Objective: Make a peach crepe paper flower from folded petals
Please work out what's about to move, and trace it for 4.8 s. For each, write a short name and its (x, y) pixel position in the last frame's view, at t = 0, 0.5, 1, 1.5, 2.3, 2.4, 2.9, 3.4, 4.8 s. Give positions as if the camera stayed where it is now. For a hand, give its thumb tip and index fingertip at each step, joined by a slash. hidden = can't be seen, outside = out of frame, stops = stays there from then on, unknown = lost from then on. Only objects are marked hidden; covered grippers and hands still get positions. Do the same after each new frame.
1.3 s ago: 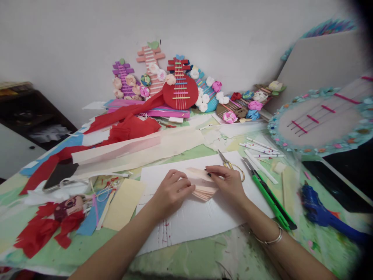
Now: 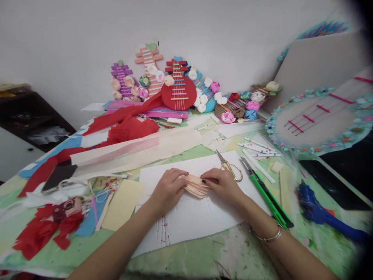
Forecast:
left hand: (184, 183)/(188, 187) (183, 184)/(187, 187) (183, 184)/(187, 186) (183, 184)/(186, 188) (186, 187)/(192, 188) (185, 188)/(190, 189) (186, 187)/(194, 186) (186, 185)/(195, 182) (189, 189)/(195, 186)
right hand: (206, 181)/(200, 180) (208, 178)/(202, 177) (206, 181)/(203, 180) (209, 174)/(209, 176) (210, 173)/(210, 174) (210, 174)/(210, 172) (214, 176)/(208, 176) (205, 181)/(200, 176) (206, 186)/(197, 183)

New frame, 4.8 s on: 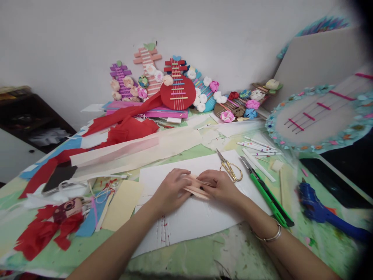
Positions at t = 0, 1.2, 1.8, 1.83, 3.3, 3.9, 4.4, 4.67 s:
folded peach crepe paper petals: (196, 187) (198, 189) (197, 191) (197, 191) (193, 182) (194, 180) (193, 176) (192, 177)
left hand: (189, 189)/(194, 186) (188, 191)/(192, 185) (187, 190)/(191, 189) (187, 189)/(191, 188) (188, 184)/(187, 182) (185, 184)/(185, 185) (185, 180)/(185, 181) (187, 180)/(190, 174)
right hand: (205, 185)/(196, 183) (208, 185)/(197, 181) (207, 187)/(196, 185) (206, 187)/(195, 186) (202, 182)/(194, 178) (203, 180)/(198, 179) (203, 175)/(197, 170) (202, 177)/(194, 172)

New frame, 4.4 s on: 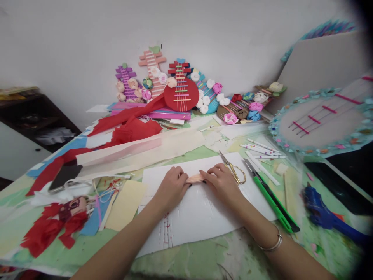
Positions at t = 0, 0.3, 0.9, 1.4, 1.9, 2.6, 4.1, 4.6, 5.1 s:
left hand: (188, 182)/(188, 183) (190, 182)/(193, 176) (188, 181)/(188, 183) (185, 183)/(187, 185) (188, 182)/(190, 186) (189, 182)/(196, 184) (192, 184)/(193, 173) (192, 185)/(193, 177) (188, 181)/(192, 178)
right hand: (206, 177)/(200, 172) (205, 179)/(197, 174) (208, 177)/(203, 176) (208, 178)/(203, 179) (203, 185)/(203, 184) (202, 185)/(196, 188) (203, 178)/(200, 189) (203, 179)/(198, 186) (197, 184)/(196, 188)

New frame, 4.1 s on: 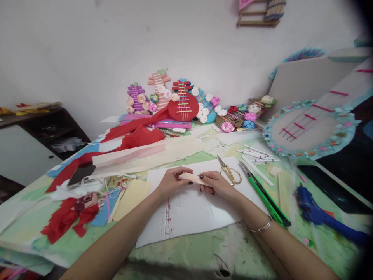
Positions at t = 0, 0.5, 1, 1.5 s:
left hand: (191, 182)/(192, 173) (192, 181)/(192, 175) (188, 179)/(191, 177) (169, 159)/(173, 154)

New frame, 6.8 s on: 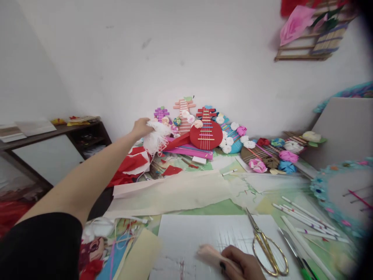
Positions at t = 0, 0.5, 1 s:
folded peach crepe paper petals: hidden (216, 260) (215, 252)
bundle of white string: (156, 138) (149, 117) hidden
left hand: (154, 130)/(153, 124) (142, 102)/(142, 96) unknown

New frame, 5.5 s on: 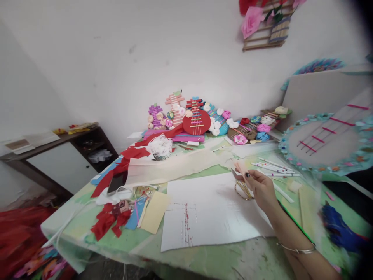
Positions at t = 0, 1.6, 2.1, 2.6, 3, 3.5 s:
folded peach crepe paper petals: (243, 172) (232, 177) (225, 179) (215, 192) (210, 196) (213, 197)
right hand: (244, 175)/(243, 174) (234, 179)/(233, 181) (229, 182)/(228, 185) (217, 191)/(218, 194) (217, 196)/(213, 199) (225, 196)/(218, 194)

